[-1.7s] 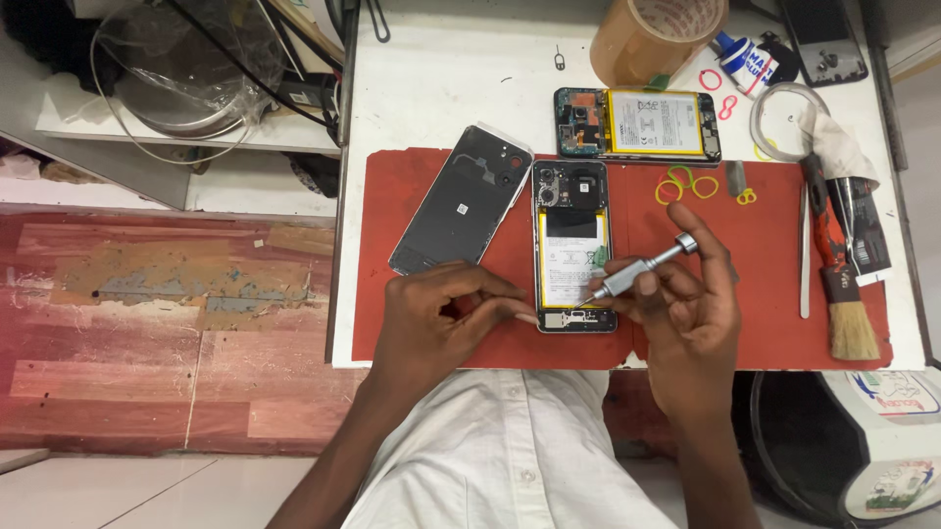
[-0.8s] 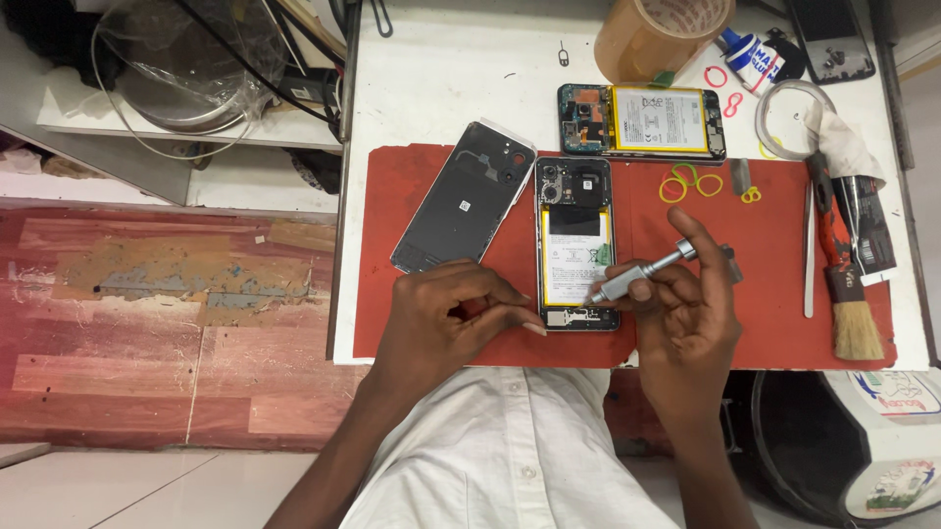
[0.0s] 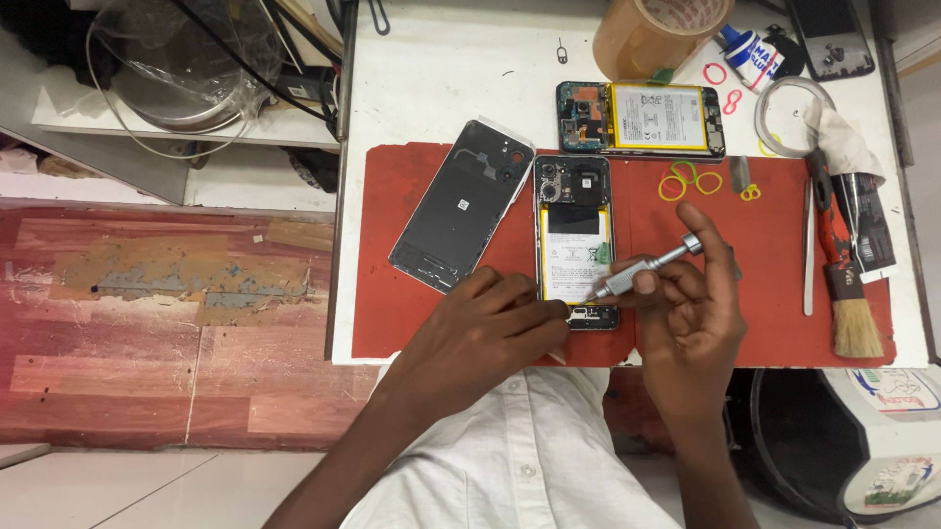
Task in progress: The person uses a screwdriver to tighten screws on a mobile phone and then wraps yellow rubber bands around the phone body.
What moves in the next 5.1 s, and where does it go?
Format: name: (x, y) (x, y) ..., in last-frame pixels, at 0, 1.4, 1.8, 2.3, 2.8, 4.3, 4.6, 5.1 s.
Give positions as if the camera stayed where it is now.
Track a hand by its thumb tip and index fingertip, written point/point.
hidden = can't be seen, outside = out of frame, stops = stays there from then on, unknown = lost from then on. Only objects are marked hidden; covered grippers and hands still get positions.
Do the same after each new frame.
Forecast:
silver precision screwdriver: (640, 270) (595, 308) (601, 298) (601, 299) (602, 302) (621, 291) stops
left hand: (547, 355)/(550, 334) (541, 351)/(555, 329) (554, 361)/(550, 337) (556, 358)/(536, 341) (547, 348)/(534, 340) (531, 320)/(530, 322) (528, 318)/(525, 313) (542, 323)/(536, 318)
right hand: (643, 272)/(684, 212) (640, 320)/(611, 286) (641, 316)/(618, 273) (597, 315)/(608, 267) (629, 309)/(610, 267) (626, 297)/(677, 234) (612, 300)/(668, 238) (620, 302)/(673, 243)

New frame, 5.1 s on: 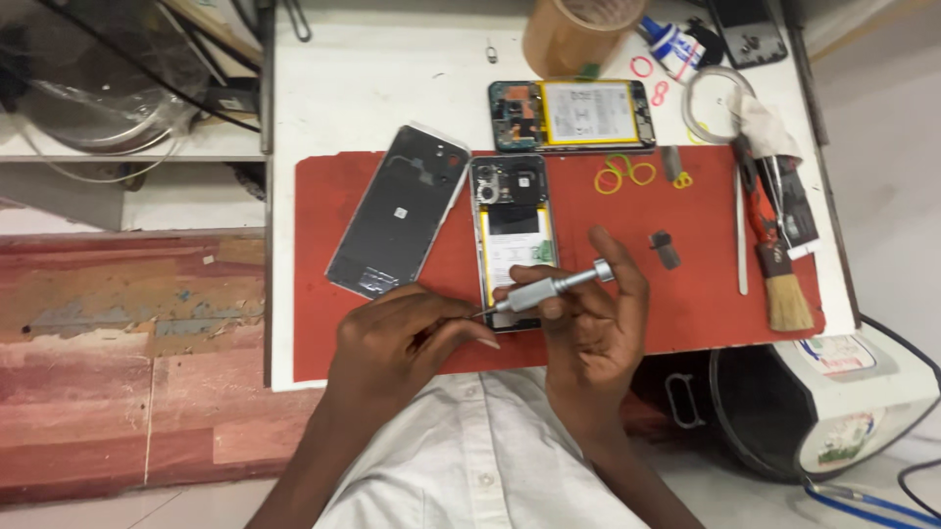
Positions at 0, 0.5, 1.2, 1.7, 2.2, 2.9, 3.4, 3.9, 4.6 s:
silver precision screwdriver: (547, 289) (552, 291) (590, 279) (723, 227) (708, 254) (696, 302) (639, 272) (650, 262) (681, 289)
small black flex piece: (660, 241) (660, 241) (659, 244) (658, 246) (611, 276) (556, 309) (535, 277) (556, 270) (542, 303)
left hand: (478, 326)/(472, 321) (485, 330)/(474, 322) (468, 322)/(476, 314) (476, 322)/(471, 317) (495, 310)/(513, 304) (519, 314)/(538, 298) (507, 301)/(517, 281) (499, 299)/(500, 269) (506, 314)/(509, 288)
right hand: (550, 298)/(598, 235) (553, 299)/(601, 234) (613, 295)/(655, 222) (664, 256)/(675, 232) (620, 276)/(637, 262) (567, 305)/(592, 282) (530, 308)/(564, 274) (556, 288)/(577, 271) (554, 299)/(594, 276)

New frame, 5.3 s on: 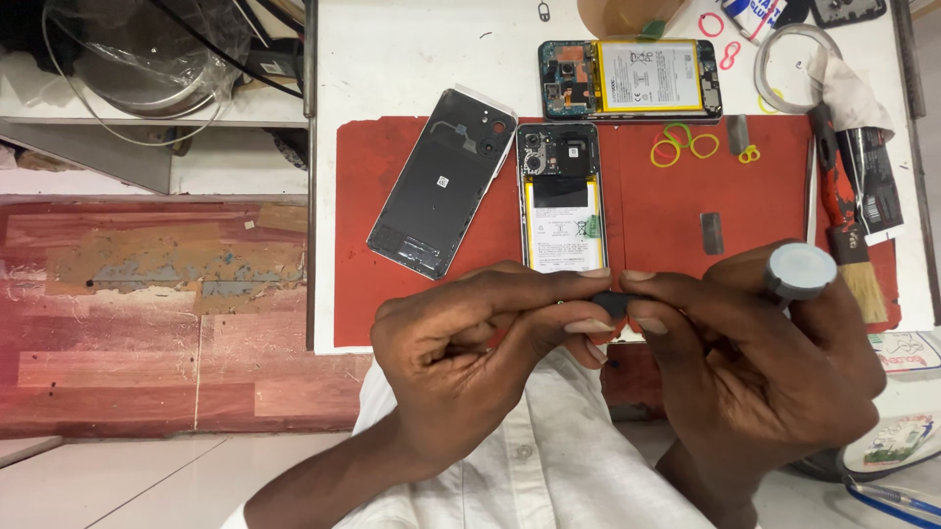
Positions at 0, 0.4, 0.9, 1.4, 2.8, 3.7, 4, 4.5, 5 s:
silver precision screwdriver: (790, 284) (822, 279) (797, 261) (789, 266) (784, 263) (770, 270) (862, 181) (873, 89) (762, 217)
small black flex piece: (612, 304) (612, 306) (614, 309) (623, 320) (607, 315) (605, 313) (741, 148) (773, 106) (762, 105)
left hand: (569, 303)/(588, 274) (563, 302)/(581, 279) (575, 314)/(587, 280) (586, 319)/(591, 293) (582, 331)/(562, 289) (588, 332)/(565, 289) (540, 286)/(537, 274) (530, 282)/(538, 279) (534, 285)/(544, 280)
right hand: (637, 292)/(684, 267) (627, 297)/(682, 275) (642, 304)/(675, 293) (615, 311)/(659, 296) (633, 303)/(658, 308) (622, 304)/(659, 295) (771, 182)/(780, 179) (794, 109)/(807, 100) (746, 224)/(860, 130)

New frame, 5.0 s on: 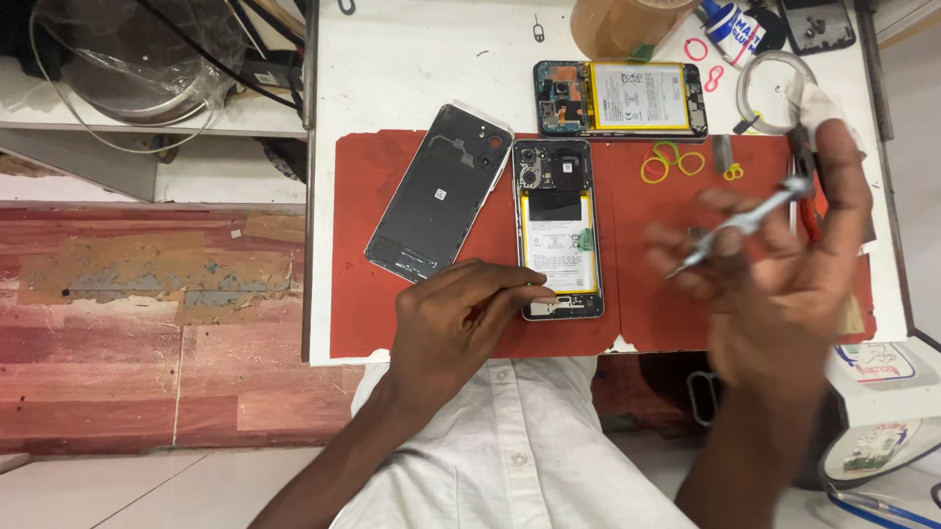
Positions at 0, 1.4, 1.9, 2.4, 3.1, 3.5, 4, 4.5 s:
silver precision screwdriver: (740, 226) (612, 247) (613, 247) (624, 247) (596, 272) (596, 271) (590, 284) (557, 312)
left hand: (531, 288)/(540, 283) (529, 291)/(538, 281) (534, 293)/(537, 283) (522, 288)/(534, 278) (489, 258)/(499, 252) (493, 260)/(501, 253) (493, 260)/(501, 253) (480, 255)/(493, 254)
right hand: (726, 232)/(823, 150) (603, 250)/(688, 172) (601, 252)/(694, 174) (614, 250)/(708, 180) (593, 272)/(651, 200) (586, 274)/(641, 203) (583, 291)/(626, 220) (584, 322)/(553, 290)

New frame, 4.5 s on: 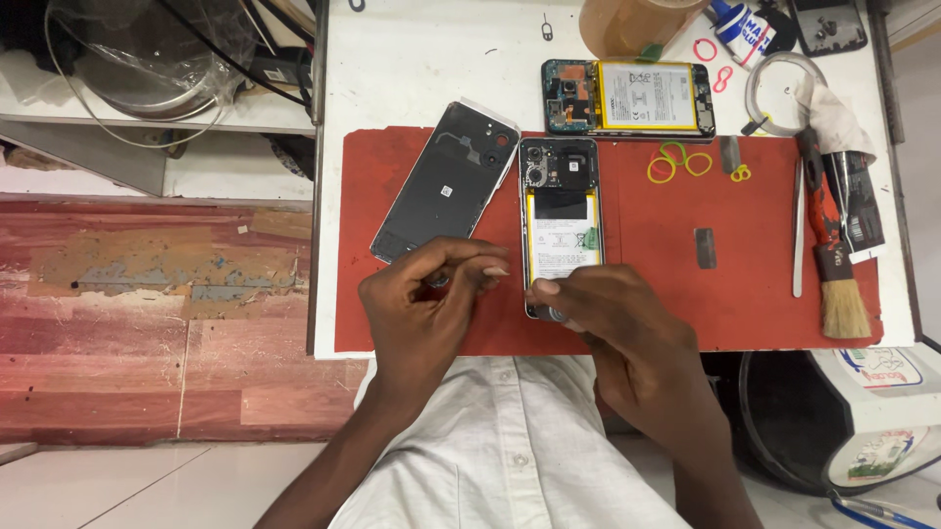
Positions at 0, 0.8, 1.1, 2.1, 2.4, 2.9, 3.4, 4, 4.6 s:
silver precision screwdriver: (559, 312) (555, 306) (557, 299) (599, 240) (597, 241) (606, 242) (603, 244) (608, 242) (671, 107)
left hand: (482, 254)/(495, 252) (473, 245)/(488, 216) (479, 244)/(495, 198) (508, 275)/(519, 193) (512, 279)/(520, 194) (510, 285)/(527, 204) (511, 285)/(530, 209) (506, 287)/(535, 213) (528, 273)/(522, 263)
right hand: (586, 321)/(555, 289) (574, 315)/(539, 276) (581, 306)/(560, 252) (590, 247)/(663, 173) (589, 248)/(660, 174) (598, 250)/(672, 178) (597, 252)/(668, 179) (603, 252)/(675, 177) (663, 112)/(738, 22)

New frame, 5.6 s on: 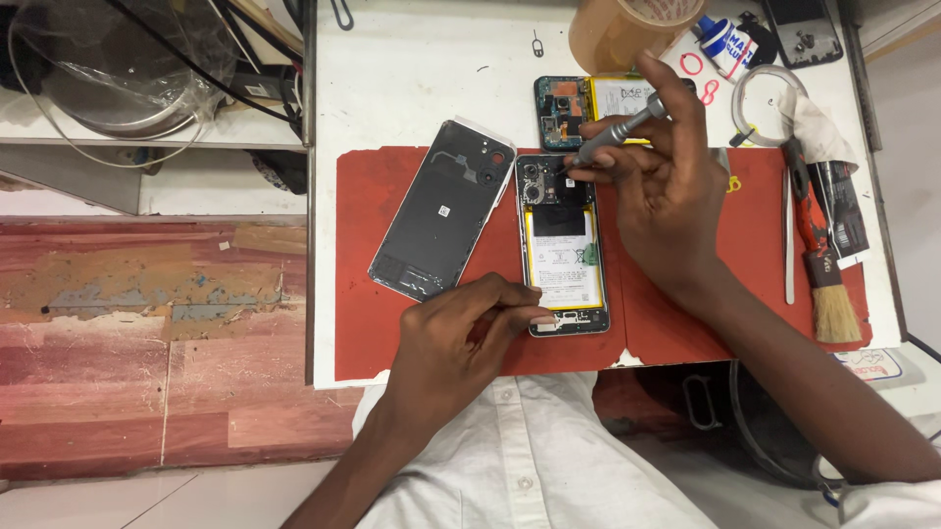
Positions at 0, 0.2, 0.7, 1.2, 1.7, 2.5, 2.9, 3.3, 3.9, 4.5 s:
right hand: (608, 141)/(650, 69) (614, 137)/(661, 64) (616, 131)/(666, 61) (625, 133)/(669, 61) (618, 130)/(672, 59) (619, 130)/(670, 60) (619, 130)/(670, 57) (618, 132)/(668, 58) (619, 131)/(668, 61) (616, 141)/(661, 69)

